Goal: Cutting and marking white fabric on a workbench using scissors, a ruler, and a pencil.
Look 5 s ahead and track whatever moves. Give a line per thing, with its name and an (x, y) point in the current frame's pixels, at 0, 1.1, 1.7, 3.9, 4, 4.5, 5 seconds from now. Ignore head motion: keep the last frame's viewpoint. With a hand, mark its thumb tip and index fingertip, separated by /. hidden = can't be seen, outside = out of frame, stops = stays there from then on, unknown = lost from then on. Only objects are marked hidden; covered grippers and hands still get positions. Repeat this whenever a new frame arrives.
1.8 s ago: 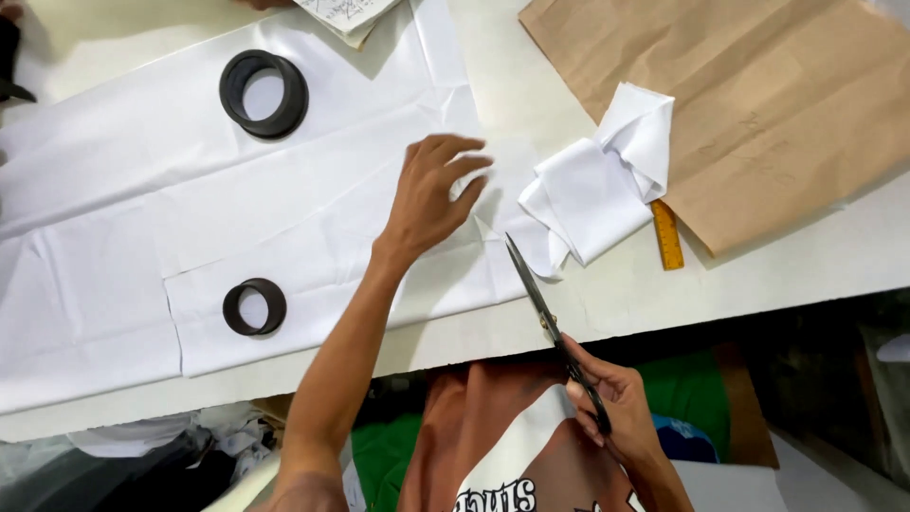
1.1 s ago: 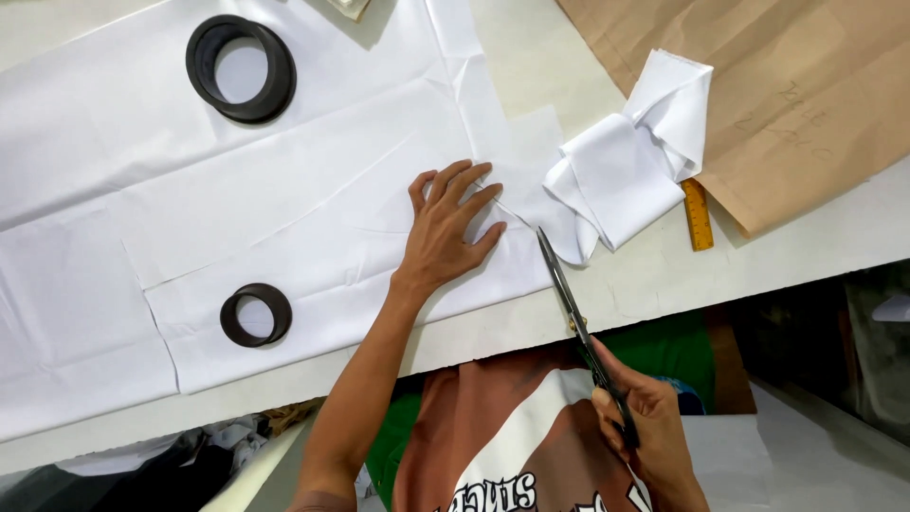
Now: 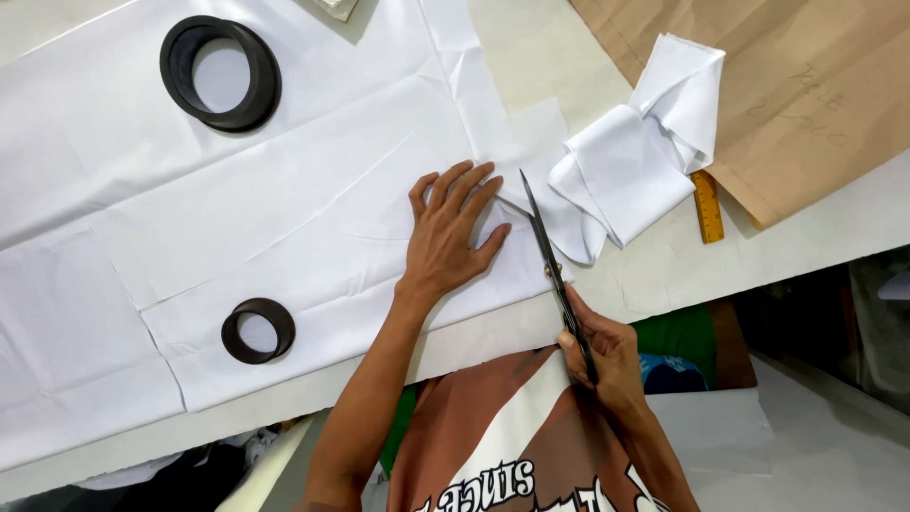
black tailor's scissors: (555, 272) (542, 227) (542, 209) outside outside (810, 22) (765, 58)
small white fabric scrap: (562, 206) (562, 206) (562, 206) outside outside stops
left hand: (505, 224)/(499, 182) (509, 220)/(502, 187) (513, 219)/(504, 187) outside (779, 111)/(796, 91) (360, 397)/(355, 391) (228, 393)/(216, 387)
right hand: (558, 339)/(563, 289) (542, 292)/(556, 244) (536, 275)/(550, 228) (894, 235)/outside (872, 196)/(904, 159) (795, 97)/(828, 63) (511, 124)/(507, 77)

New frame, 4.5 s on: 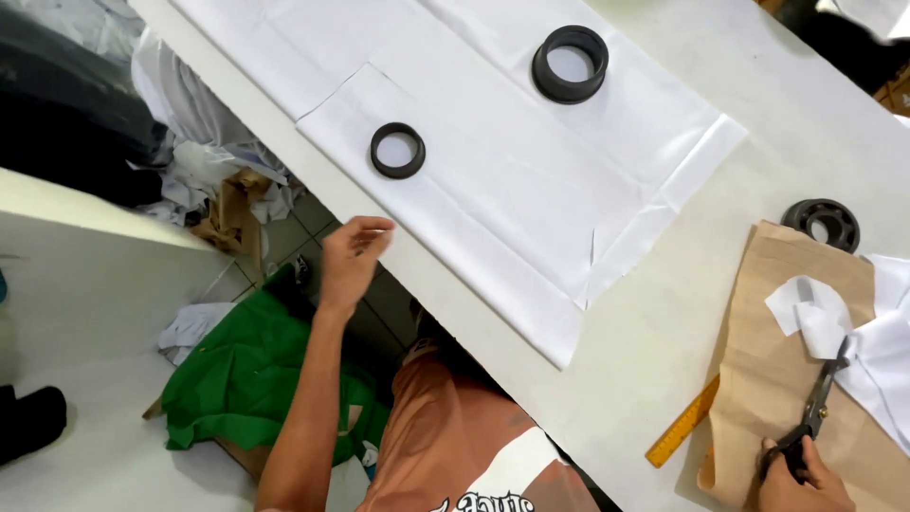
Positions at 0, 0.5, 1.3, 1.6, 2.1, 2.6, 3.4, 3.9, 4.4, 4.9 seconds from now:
black tailor's scissors: (816, 410) (775, 377) stops
large white fabric sheet: (427, 43) (427, 43) (424, 18) (431, 17) outside outside stops
white fabric sleeve piece: (462, 213) (462, 213) (462, 213) (462, 213) (462, 213) (462, 213) (476, 217) (482, 220) (448, 212) (449, 208)
large black ring weight: (570, 64) (570, 64) (570, 64) (566, 62) (599, 31) (599, 22) stops
small black ring weight: (397, 149) (397, 149) (397, 149) (397, 149) (397, 149) (397, 149) (408, 145) (668, 322) stops
left hand: (393, 234)/(396, 228) (369, 127)/(368, 116) outside outside outside unknown
right hand: (768, 441)/(800, 446) (649, 247)/(680, 225) (535, 85)/(629, 48) (538, 89)/(614, 50) (570, 56)/(642, 27) (521, 55)/(583, 25) (384, 158)/(422, 114) (648, 301)/(695, 322) (601, 222)/(615, 214) (587, 200)/(591, 195)

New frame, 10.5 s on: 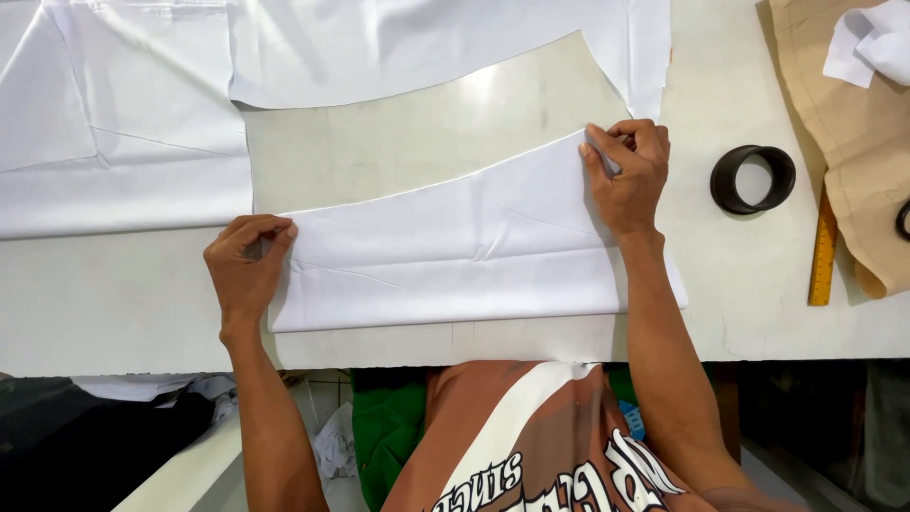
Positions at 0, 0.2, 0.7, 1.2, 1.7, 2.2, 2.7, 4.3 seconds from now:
white fabric sleeve piece: (458, 249) (458, 249) (456, 254) (446, 259) (447, 256) (446, 257) (436, 257) (513, 298)
left hand: (291, 225)/(289, 224) (291, 225)/(289, 224) (428, 189)/(429, 181) (573, 148)/(597, 126) (574, 139)/(587, 133) (570, 134)/(588, 128) (556, 175)/(582, 155) (298, 238)/(311, 223)
right hand: (588, 139)/(591, 125) (588, 140)/(587, 134) (589, 143)/(587, 138) (594, 145)/(591, 142) (595, 147)/(595, 147) (594, 150)/(595, 151) (594, 160)/(598, 168) (831, 97)/(871, 55)

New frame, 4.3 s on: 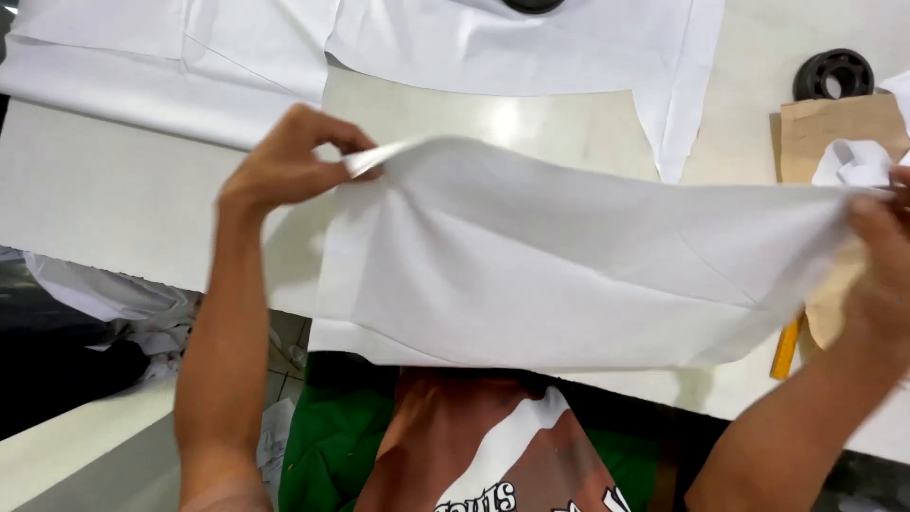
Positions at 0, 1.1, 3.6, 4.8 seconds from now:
white fabric sleeve piece: (555, 270) (520, 207) (297, 189) (470, 226)
left hand: (364, 175)/(378, 168) (337, 243)/(316, 241) (275, 288)/(268, 287) (377, 114)/(373, 106)
right hand: (825, 192)/(861, 165) (705, 333)/(710, 334) (183, 370)/(181, 359) (433, 122)/(438, 110)

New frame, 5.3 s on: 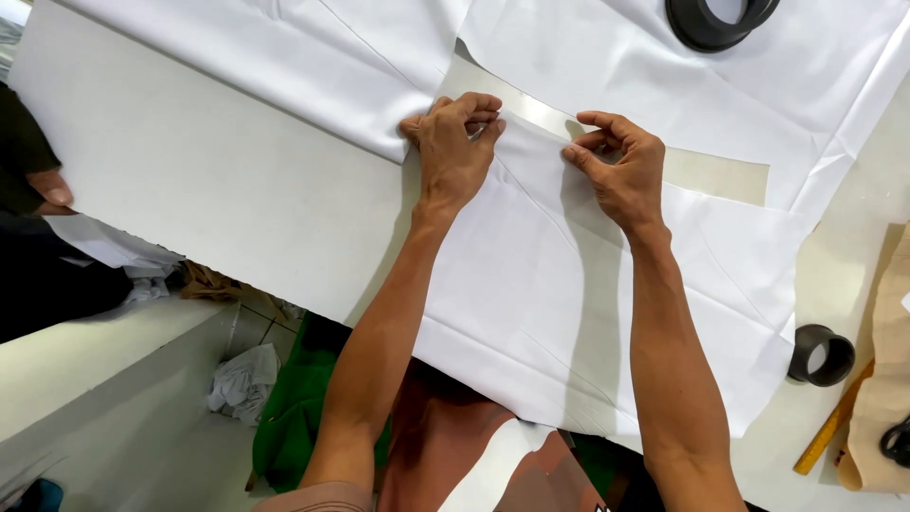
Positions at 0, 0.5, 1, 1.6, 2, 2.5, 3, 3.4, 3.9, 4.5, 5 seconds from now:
black tailor's scissors: (897, 444) (897, 444) (897, 444) (897, 444) (897, 444) (897, 444) (897, 444) (897, 444) (897, 444) (897, 444) outside
left hand: (501, 126)/(499, 110) (502, 119)/(504, 105) (496, 139)/(486, 112) (484, 249)/(486, 234) (479, 258)/(481, 250) (521, 253)/(521, 230) (539, 190)/(544, 160) (537, 189)/(543, 158) (591, 484)/(605, 433) outside outside
right hand: (565, 149)/(578, 118) (558, 136)/(562, 114) (518, 105)/(518, 111) (513, 100)/(512, 99) (512, 100)/(514, 103) (581, 155)/(584, 142) (549, 207)/(576, 167) (557, 208)/(582, 176) (757, 360)/(764, 355) outside (906, 400)/outside

